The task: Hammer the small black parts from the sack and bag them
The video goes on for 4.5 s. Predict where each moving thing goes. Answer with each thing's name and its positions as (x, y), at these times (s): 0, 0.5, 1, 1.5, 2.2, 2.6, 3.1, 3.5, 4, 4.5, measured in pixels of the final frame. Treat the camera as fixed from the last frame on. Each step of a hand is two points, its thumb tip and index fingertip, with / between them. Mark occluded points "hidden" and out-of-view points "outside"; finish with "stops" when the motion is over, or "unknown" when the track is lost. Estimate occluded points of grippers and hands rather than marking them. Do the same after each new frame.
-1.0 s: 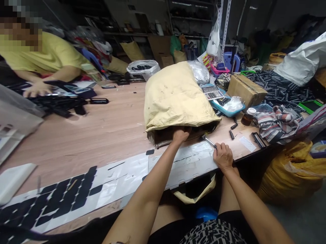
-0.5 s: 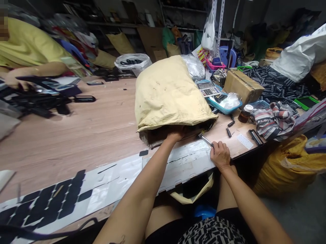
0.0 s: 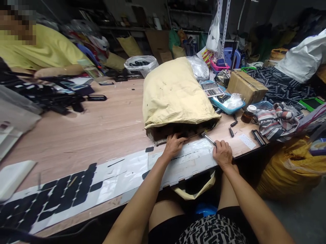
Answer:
small metal hammer: (210, 140) (210, 140) (210, 140) (211, 140) (205, 156) (200, 158) (213, 139) stops
small black part: (179, 137) (182, 141) (182, 145) (194, 152) (192, 151) (192, 150) (193, 150) (194, 156) hidden hidden
left hand: (183, 141)/(188, 139) (178, 143)/(181, 137) (182, 148)/(185, 144) (193, 155)/(193, 152) (191, 153)/(193, 149) (191, 153)/(193, 150) (191, 152)/(192, 149) (190, 158)/(194, 156) (192, 164)/(193, 158) (186, 147)/(186, 145)
right hand: (216, 147)/(216, 143) (216, 147)/(216, 143) (216, 147)/(216, 143) (216, 146)/(216, 142) (213, 163)/(209, 158) (209, 165)/(205, 160) (219, 145)/(218, 141) stops

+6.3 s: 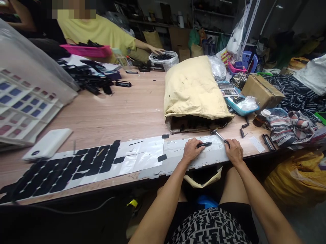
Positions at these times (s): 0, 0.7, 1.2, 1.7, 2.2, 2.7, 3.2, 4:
small metal hammer: (222, 138) (221, 137) (221, 138) (221, 138) (222, 139) (217, 152) (215, 145) (223, 136)
small black part: (205, 144) (207, 169) hidden hidden hidden hidden hidden hidden
small black part: hidden hidden (181, 128) (200, 144) (203, 146) (203, 146) (203, 145) (207, 169)
left hand: (204, 146)/(203, 144) (203, 171)/(204, 168) (186, 129)/(183, 130) (200, 144)/(200, 142) (203, 147)/(203, 145) (203, 147)/(204, 144) (204, 146)/(204, 144) (205, 169)/(206, 166)
right hand: (227, 144)/(225, 140) (225, 144)/(226, 140) (226, 144)/(226, 141) (225, 144)/(226, 141) (227, 146)/(226, 142) (222, 159)/(219, 155) (223, 152)/(221, 149) (228, 143)/(228, 139)

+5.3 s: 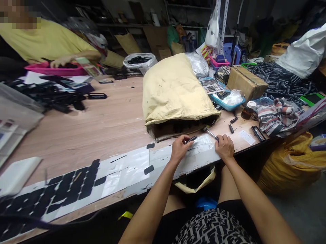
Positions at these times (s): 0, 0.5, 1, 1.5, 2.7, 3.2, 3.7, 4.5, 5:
small metal hammer: (212, 135) (212, 135) (212, 138) (207, 150) (213, 134) (213, 134) (213, 135) (212, 135) (212, 140)
small black part: (191, 140) (193, 148) (194, 147) (194, 148) (193, 147) (194, 174) hidden hidden hidden
left hand: (193, 141)/(191, 139) (194, 151)/(193, 149) (194, 149)/(194, 148) (195, 150)/(195, 148) (194, 150)/(193, 143) (195, 173)/(195, 173) (184, 137)/(184, 137) (191, 152)/(190, 150) (191, 152)/(192, 148)
right hand: (218, 141)/(218, 137) (218, 141)/(218, 137) (218, 145)/(216, 141) (214, 158)/(211, 154) (219, 140)/(218, 136) (218, 141)/(218, 136) (219, 142)/(218, 137) (218, 142)/(218, 138) (219, 147)/(217, 143)

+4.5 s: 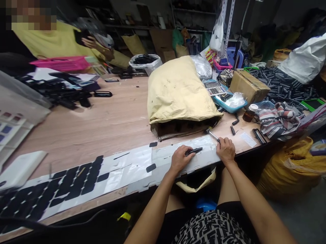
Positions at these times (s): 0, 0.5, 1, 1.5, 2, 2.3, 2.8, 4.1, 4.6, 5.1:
small metal hammer: (214, 136) (214, 141) (207, 155) (203, 156) (218, 136) (217, 136) (218, 136) (218, 136) (211, 148) (207, 155)
left hand: (193, 152)/(192, 151) (193, 152)/(194, 148) (194, 150)/(195, 147) (194, 150)/(195, 148) (193, 150)/(195, 147) (193, 154)/(195, 152) (196, 184)/(197, 179) (195, 153)/(195, 149) stops
right hand: (219, 143)/(219, 139) (220, 149)/(218, 144) (214, 162)/(211, 157) (212, 162)/(208, 157) (224, 141)/(223, 137) (222, 142)/(223, 138) (223, 142)/(223, 138) (222, 143)/(222, 139) (219, 156)/(216, 151) (214, 163)/(210, 158)

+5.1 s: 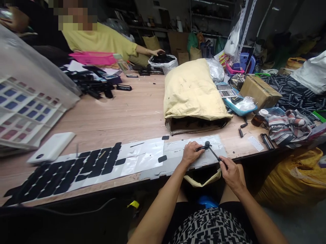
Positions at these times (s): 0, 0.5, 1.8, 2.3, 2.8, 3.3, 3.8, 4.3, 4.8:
small metal hammer: (215, 154) (221, 143) (224, 136) (224, 137) (224, 137) (224, 137) (222, 142) (215, 155) (214, 151)
small black part: (203, 147) (204, 147) (202, 184) hidden hidden hidden hidden hidden hidden
small black part: hidden hidden hidden hidden (189, 129) (202, 150) stops
left hand: (203, 149)/(203, 147) (202, 150)/(203, 147) (203, 185)/(206, 183) (192, 128)/(191, 128) (194, 131)/(192, 130) (202, 152)/(202, 149) stops
right hand: (221, 162)/(217, 157) (227, 151)/(225, 146) (229, 144)/(229, 140) (229, 144)/(229, 140) (228, 144)/(228, 140) (228, 144)/(229, 140) (227, 151)/(225, 146) (222, 162)/(218, 157) (221, 158)/(218, 153)

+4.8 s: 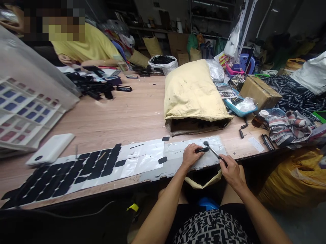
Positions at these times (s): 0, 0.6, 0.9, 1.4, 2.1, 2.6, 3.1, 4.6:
small metal hammer: (214, 152) (224, 137) (223, 137) (224, 138) (224, 138) (223, 138) (224, 137) (221, 142)
small black part: (202, 150) (203, 151) (202, 170) (201, 184) hidden hidden hidden hidden
left hand: (202, 152)/(203, 149) (203, 152)/(203, 151) (203, 169)/(203, 168) (201, 185)/(202, 183) (204, 136)/(204, 136) (199, 127)/(195, 127) (203, 151)/(203, 149) (202, 151)/(202, 148)
right hand: (222, 160)/(219, 154) (228, 143)/(228, 139) (228, 144)/(228, 141) (228, 145)/(228, 141) (228, 145)/(228, 141) (227, 145)/(228, 142) (228, 144)/(228, 140) (226, 149)/(225, 145)

